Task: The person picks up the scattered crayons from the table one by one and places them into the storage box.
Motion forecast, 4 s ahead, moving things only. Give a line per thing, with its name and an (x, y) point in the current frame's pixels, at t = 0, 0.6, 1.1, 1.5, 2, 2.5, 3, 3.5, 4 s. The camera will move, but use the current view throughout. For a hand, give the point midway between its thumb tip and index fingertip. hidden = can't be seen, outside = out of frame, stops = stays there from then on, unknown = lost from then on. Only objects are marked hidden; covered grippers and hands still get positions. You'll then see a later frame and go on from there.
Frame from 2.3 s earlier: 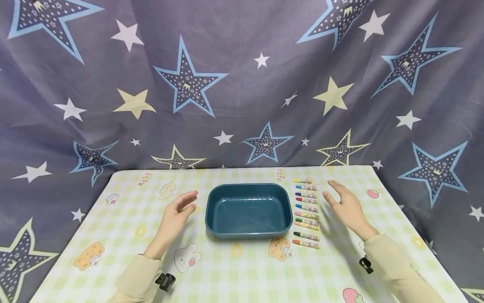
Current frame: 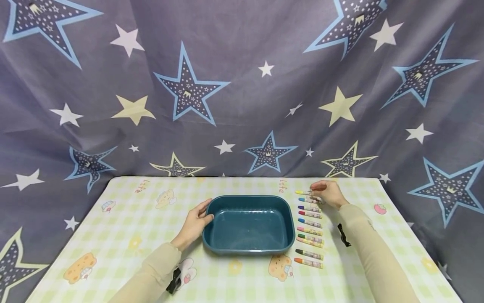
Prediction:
yellow crayon: (306, 193) (305, 193) (305, 189) (302, 179) (297, 183) (272, 196) (256, 202) (248, 208) (247, 213)
right hand: (304, 190) (303, 193) (303, 187) (300, 180) (295, 183) (271, 195) (255, 201) (247, 206) (247, 212)

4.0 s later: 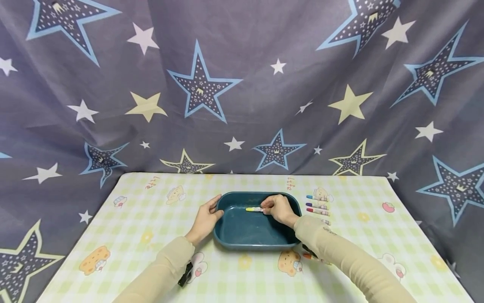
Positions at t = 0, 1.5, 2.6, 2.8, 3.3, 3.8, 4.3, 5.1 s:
light blue crayon: (317, 198) (317, 198) (317, 198) (317, 198) (316, 195) (316, 186) (292, 185) (259, 201)
right hand: (255, 208) (300, 190) (314, 194) (313, 197) (314, 195) (312, 185) (290, 186) (258, 201)

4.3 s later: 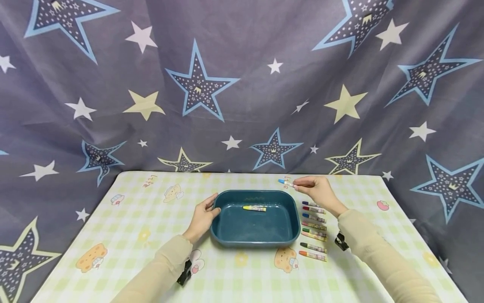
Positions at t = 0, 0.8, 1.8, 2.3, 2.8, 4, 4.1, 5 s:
light blue crayon: (288, 183) (256, 200) (255, 210) stops
right hand: (287, 184) (255, 199) (252, 207) (251, 207) (256, 199) (310, 196) (310, 198) (309, 200)

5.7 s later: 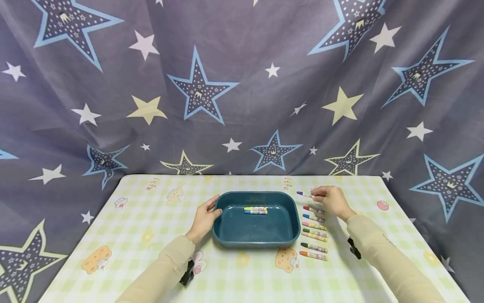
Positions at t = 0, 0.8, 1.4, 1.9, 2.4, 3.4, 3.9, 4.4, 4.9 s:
purple crayon: (307, 195) (282, 191) (263, 201) (256, 209) (255, 212) stops
right hand: (305, 194) (281, 191) (261, 200) (255, 207) (255, 210) (257, 199) (287, 195) (304, 197) (310, 204)

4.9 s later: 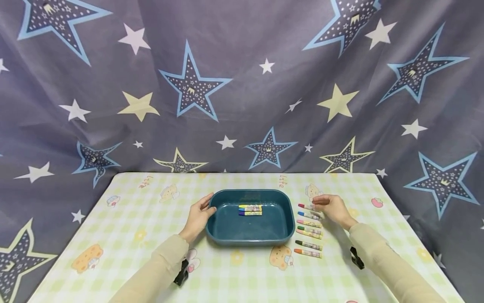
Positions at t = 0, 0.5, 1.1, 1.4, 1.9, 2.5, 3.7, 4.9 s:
red crayon: (309, 207) (308, 209) (308, 206) (312, 200) (296, 193) (264, 197) (250, 214) (251, 215)
right hand: (305, 202) (304, 208) (306, 206) (310, 200) (293, 192) (261, 196) (247, 212) (250, 196)

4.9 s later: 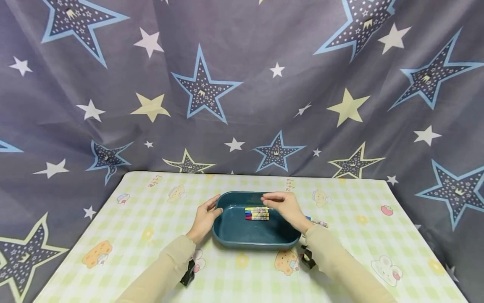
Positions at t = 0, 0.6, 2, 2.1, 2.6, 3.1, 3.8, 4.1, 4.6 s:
blue crayon: (317, 221) (317, 221) (316, 218) (316, 217) (318, 198) (294, 189) (266, 203) (261, 209) (259, 216)
right hand: (257, 199) (304, 202) (313, 217) (314, 215) (316, 198) (293, 188) (266, 201) (257, 207) (254, 214)

